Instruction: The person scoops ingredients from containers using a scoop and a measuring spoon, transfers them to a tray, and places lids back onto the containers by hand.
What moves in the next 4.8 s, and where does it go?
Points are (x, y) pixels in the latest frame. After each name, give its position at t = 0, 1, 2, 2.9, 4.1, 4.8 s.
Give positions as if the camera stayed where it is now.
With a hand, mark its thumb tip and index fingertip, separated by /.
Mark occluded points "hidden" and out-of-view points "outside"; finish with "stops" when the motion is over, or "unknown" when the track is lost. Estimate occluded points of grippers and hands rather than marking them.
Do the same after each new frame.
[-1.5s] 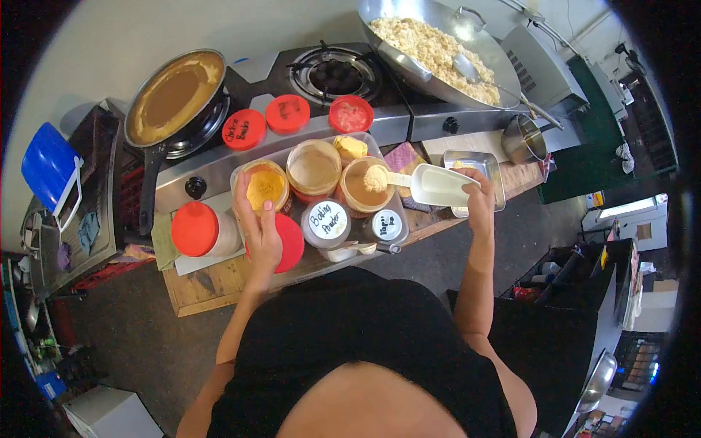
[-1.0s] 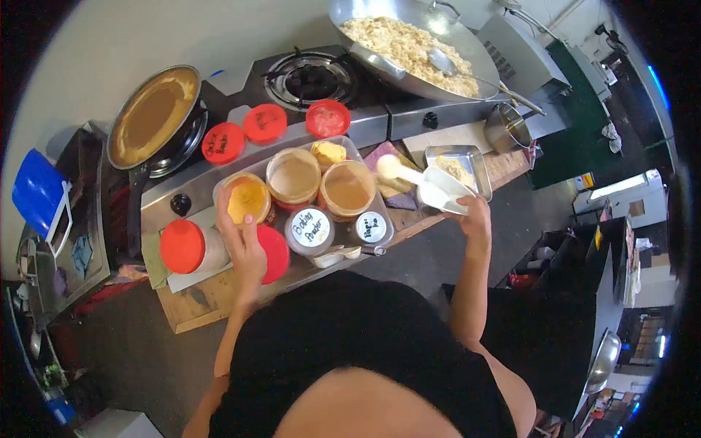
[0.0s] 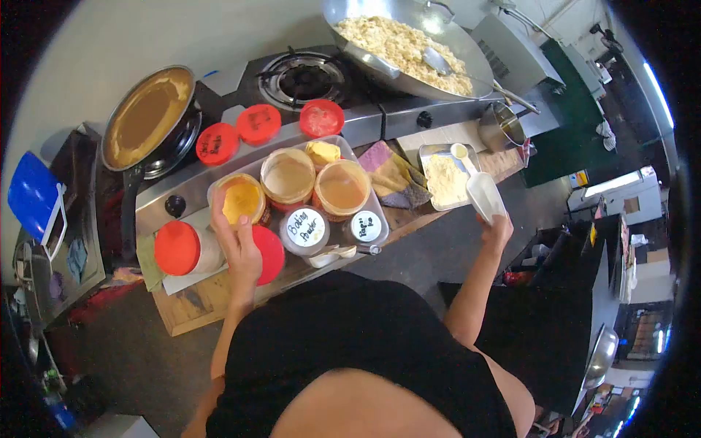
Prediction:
white double-ended plastic scoop: (481, 188) (362, 178) (472, 177) (438, 175) (389, 177) (458, 176)
left hand: (242, 215)/(216, 190) (212, 227)/(190, 203) (215, 225)/(198, 198) (219, 222)/(206, 194) unknown
right hand: (496, 211)/(496, 200) (393, 154)/(374, 148) (495, 196)/(495, 181) (477, 193)/(471, 167) (427, 167)/(412, 155) (481, 196)/(478, 180)

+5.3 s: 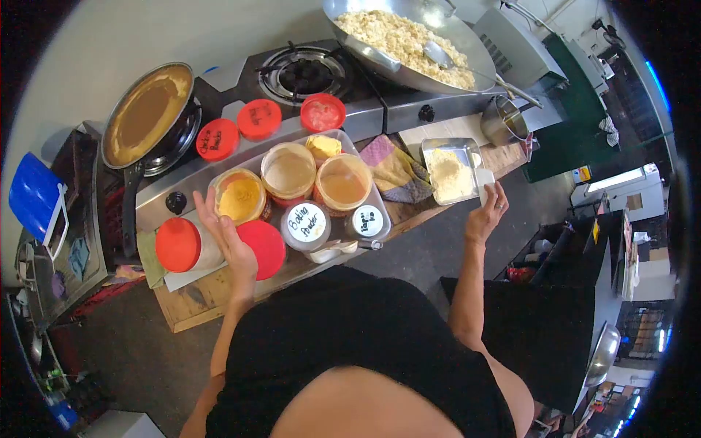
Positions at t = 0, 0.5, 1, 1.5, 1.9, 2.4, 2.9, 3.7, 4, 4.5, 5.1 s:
white double-ended plastic scoop: (481, 177) (402, 149) (332, 154) (261, 164) (280, 167) (390, 147) (490, 191) (492, 196) (489, 197) (486, 197) (297, 199)
red jar lid with black writing: (260, 119) (260, 119) (260, 119) (260, 119) (260, 119) (260, 119) (262, 116) (290, 114) (295, 161) (292, 166) (285, 169)
left hand: (220, 217)/(195, 193) (211, 221)/(193, 199) (192, 236)/(175, 216) (189, 236)/(175, 214) (180, 239)/(171, 214) (215, 148)/(198, 128) (280, 134)/(266, 94) (302, 142)/(291, 90) (305, 185)/(301, 129) (305, 194)/(309, 138) (293, 215)/(300, 170)
right hand: (486, 205)/(487, 186) (444, 161)/(435, 140) (215, 195)/(207, 180) (277, 132)/(258, 131) (305, 136)/(286, 132) (430, 151)/(416, 132) (506, 208)/(511, 192) (496, 224)/(504, 206) (490, 227)/(498, 205) (495, 222)/(502, 204) (346, 186)/(324, 187)

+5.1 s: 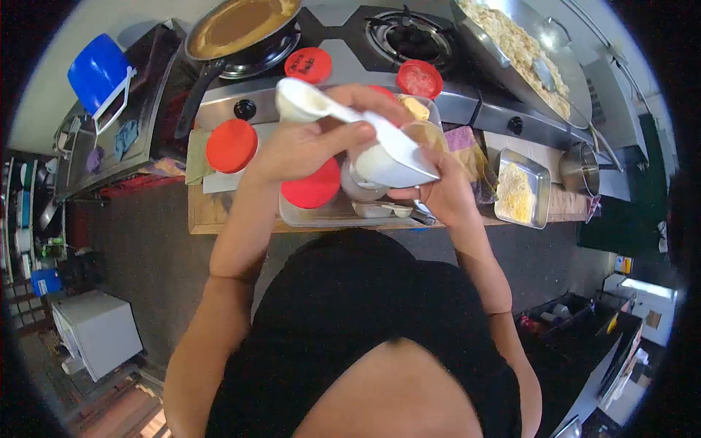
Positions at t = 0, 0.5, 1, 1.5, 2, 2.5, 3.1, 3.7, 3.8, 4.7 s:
white double-ended plastic scoop: (372, 142) (352, 189) (363, 193) (347, 196) (343, 197) (349, 201) stops
red lid labelled Chicken Powder: (308, 67) (308, 67) (308, 67) (308, 67) (311, 62) (314, 115) (309, 121) (308, 116) stops
red jar lid with black writing: (375, 96) (375, 96) (375, 96) (375, 96) (375, 96) (361, 105) (368, 113) stops
left hand: (374, 139)/(395, 104) (359, 186)/(353, 175) (362, 198)/(361, 177) (322, 178)/(325, 136) (330, 79)/(309, 47) (325, 145)/(316, 86) (293, 157)/(252, 116) (297, 153)/(255, 114) (296, 151)/(255, 114) (316, 131)/(310, 64)
right hand: (427, 148)/(403, 142) (430, 156)/(422, 135) (389, 183)/(384, 155) (362, 195)/(362, 190) (355, 199)/(353, 192) (352, 124)/(344, 98) (316, 133)/(296, 99) (295, 95)/(307, 84) (315, 66)/(321, 65) (384, 136)/(362, 79)

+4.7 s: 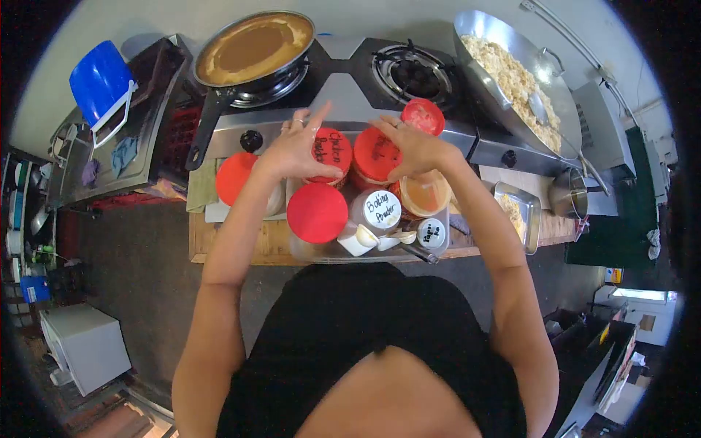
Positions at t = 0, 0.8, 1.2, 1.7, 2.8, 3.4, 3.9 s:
red jar lid with black writing: (379, 152) (382, 153) (382, 153) (383, 153) (384, 144) (375, 128) (380, 143)
red jar lid with powdery underside: (423, 117) (423, 117) (423, 117) (423, 117) (423, 117) (424, 119) (460, 175)
left hand: (330, 172)/(325, 104) (336, 181)/(343, 133) (337, 178)/(343, 125) (344, 174)/(347, 124) (369, 128)/(373, 118) (359, 115)/(360, 103) (367, 126)/(370, 114)
right hand: (393, 178)/(374, 121) (426, 133)/(408, 111) (438, 144)/(423, 124) (392, 184)/(403, 127) (402, 176)/(406, 116) (442, 140)/(439, 128) (482, 162)/(474, 160)

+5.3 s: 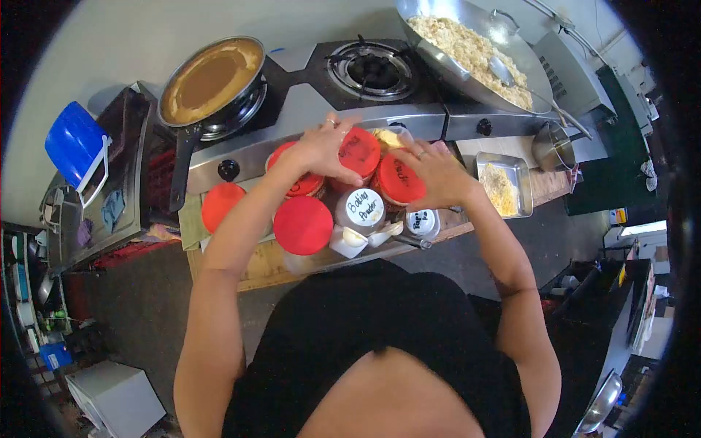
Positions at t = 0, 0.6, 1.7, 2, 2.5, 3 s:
left hand: (349, 183)/(356, 118) (351, 180)/(369, 113) (352, 181)/(366, 113) (341, 179)/(370, 115) (333, 172)/(367, 114) (340, 180)/(370, 116)
right hand: (398, 201)/(396, 144) (397, 196)/(409, 143) (398, 201)/(400, 134) (393, 189)/(410, 127) (403, 193)/(406, 134) (403, 197)/(405, 131)

